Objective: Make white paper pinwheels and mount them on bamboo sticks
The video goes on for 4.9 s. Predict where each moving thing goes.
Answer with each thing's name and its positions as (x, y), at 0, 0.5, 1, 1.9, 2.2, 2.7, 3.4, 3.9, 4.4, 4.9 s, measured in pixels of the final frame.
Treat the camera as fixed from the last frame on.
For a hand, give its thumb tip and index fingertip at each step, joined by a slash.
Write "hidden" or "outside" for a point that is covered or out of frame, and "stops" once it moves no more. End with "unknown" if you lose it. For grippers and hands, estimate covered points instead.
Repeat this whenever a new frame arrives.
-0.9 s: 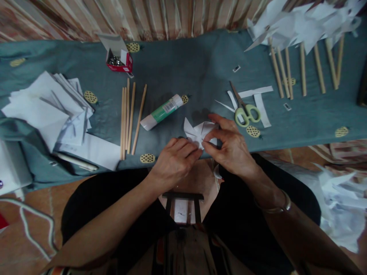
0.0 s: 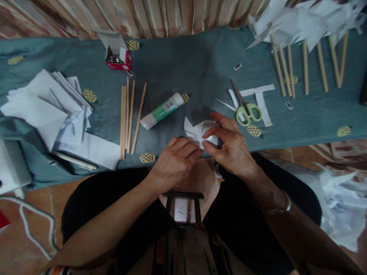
left hand: (199, 155)/(201, 153) (199, 155)/(200, 153) (199, 156)/(201, 154) (196, 150)/(197, 148) (195, 148)/(199, 143) (201, 153)/(199, 149) (198, 151)/(196, 152) stops
right hand: (206, 141)/(203, 139) (205, 143)/(197, 141) (203, 145)/(197, 141) (218, 137)/(207, 129) (218, 135)/(212, 122) (217, 137)/(213, 128) (213, 148)/(209, 144) (206, 144)/(205, 145) (205, 139)/(201, 143) (204, 140)/(201, 143)

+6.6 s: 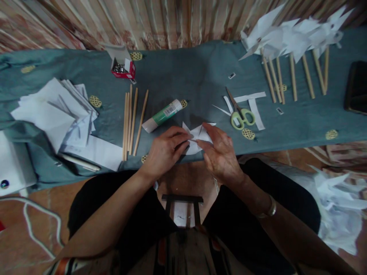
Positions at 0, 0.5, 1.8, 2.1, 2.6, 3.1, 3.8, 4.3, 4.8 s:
right hand: (204, 148)/(194, 143) (208, 150)/(196, 142) (205, 146)/(200, 142) (204, 147)/(201, 144) (204, 144)/(202, 147) (203, 141)/(199, 142) (203, 142)/(201, 145) stops

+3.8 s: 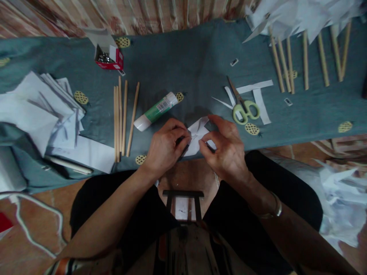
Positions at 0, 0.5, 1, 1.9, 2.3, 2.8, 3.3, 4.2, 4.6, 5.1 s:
white paper pinwheel: (194, 135) (195, 135) (195, 136) (194, 135) (194, 135) (191, 136) (190, 134) (191, 132) (187, 130) (186, 129)
left hand: (189, 137)/(190, 140) (190, 137)/(191, 139) (190, 138)/(191, 140) (190, 137)/(191, 140) (192, 136)/(191, 136) (179, 130)/(180, 132) (181, 126)/(177, 119) (181, 129)/(181, 122) (186, 131)/(183, 120) (191, 134)/(187, 118)
right hand: (201, 139)/(200, 143) (201, 139)/(199, 143) (202, 140)/(200, 144) (200, 143)/(192, 140) (203, 149)/(193, 141) (201, 145)/(193, 144) (199, 139)/(195, 143) (198, 138)/(193, 142) (197, 147)/(184, 137) (197, 150)/(182, 136)

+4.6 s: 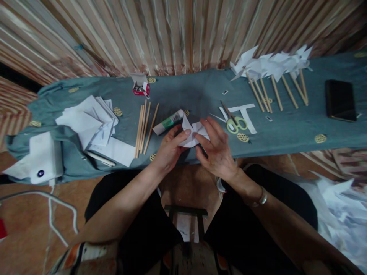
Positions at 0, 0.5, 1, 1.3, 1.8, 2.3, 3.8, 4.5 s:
white paper pinwheel: (192, 132) (192, 130) (191, 130) (190, 131) (190, 121) (186, 119) (173, 113) (135, 110)
left hand: (191, 130)/(189, 126) (195, 133)/(192, 124) (194, 132)/(193, 126) (193, 133)/(189, 123) (188, 123)/(180, 111) (187, 119)/(177, 106) (170, 115)/(164, 100) (130, 111)/(129, 102)
right hand: (199, 147)/(190, 137) (199, 148)/(189, 131) (200, 149)/(190, 130) (199, 149)/(188, 130) (212, 121)/(215, 106) (187, 120)/(193, 111) (197, 97)/(194, 101) (137, 87)/(138, 92)

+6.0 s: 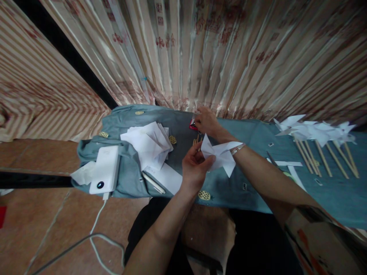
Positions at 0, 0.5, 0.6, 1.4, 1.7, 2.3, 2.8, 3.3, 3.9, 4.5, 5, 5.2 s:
white paper pinwheel: (218, 154) (216, 154) (214, 153) (236, 161) (237, 162) (236, 161) (236, 161) (237, 161) (238, 162) (238, 162) (248, 163) (255, 165)
metal thumbtack: hidden (204, 119) (219, 130) (249, 180) (246, 179) (246, 177) (244, 176) (250, 174) (245, 175) (246, 175) (270, 174) (264, 177)
left hand: (218, 157)/(207, 144) (216, 156)/(207, 143) (214, 155)/(204, 143) (239, 163)/(226, 149) (238, 165)/(227, 150) (237, 164)/(226, 149) (236, 164)/(226, 149) (237, 164)/(227, 149) (239, 165)/(228, 150) (240, 164)/(228, 150) (249, 165)/(237, 150) (256, 169)/(243, 152)
right hand: (196, 122)/(194, 125) (203, 123)/(202, 123) (220, 134)/(219, 135) (251, 182)/(252, 181) (248, 181)/(247, 181) (249, 179)/(246, 180) (246, 178)/(244, 177) (253, 176)/(250, 176) (246, 177)/(246, 175) (248, 178)/(242, 177) (270, 177)/(267, 177) (268, 179)/(263, 179)

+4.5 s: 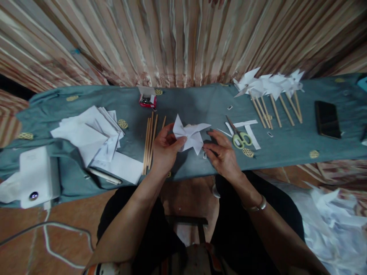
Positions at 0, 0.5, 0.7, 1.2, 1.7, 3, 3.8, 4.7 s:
white paper pinwheel: (189, 135) (197, 134) (204, 134) (208, 136) stops
metal thumbtack: (204, 146) (219, 140) (211, 144) stops
left hand: (188, 137)/(179, 124) (196, 136)/(186, 122) (203, 138)/(193, 123) (210, 139)/(200, 124) (210, 140)/(199, 125) stops
right hand: (205, 149)/(201, 149) (218, 143)/(217, 144) (213, 145)/(211, 146) stops

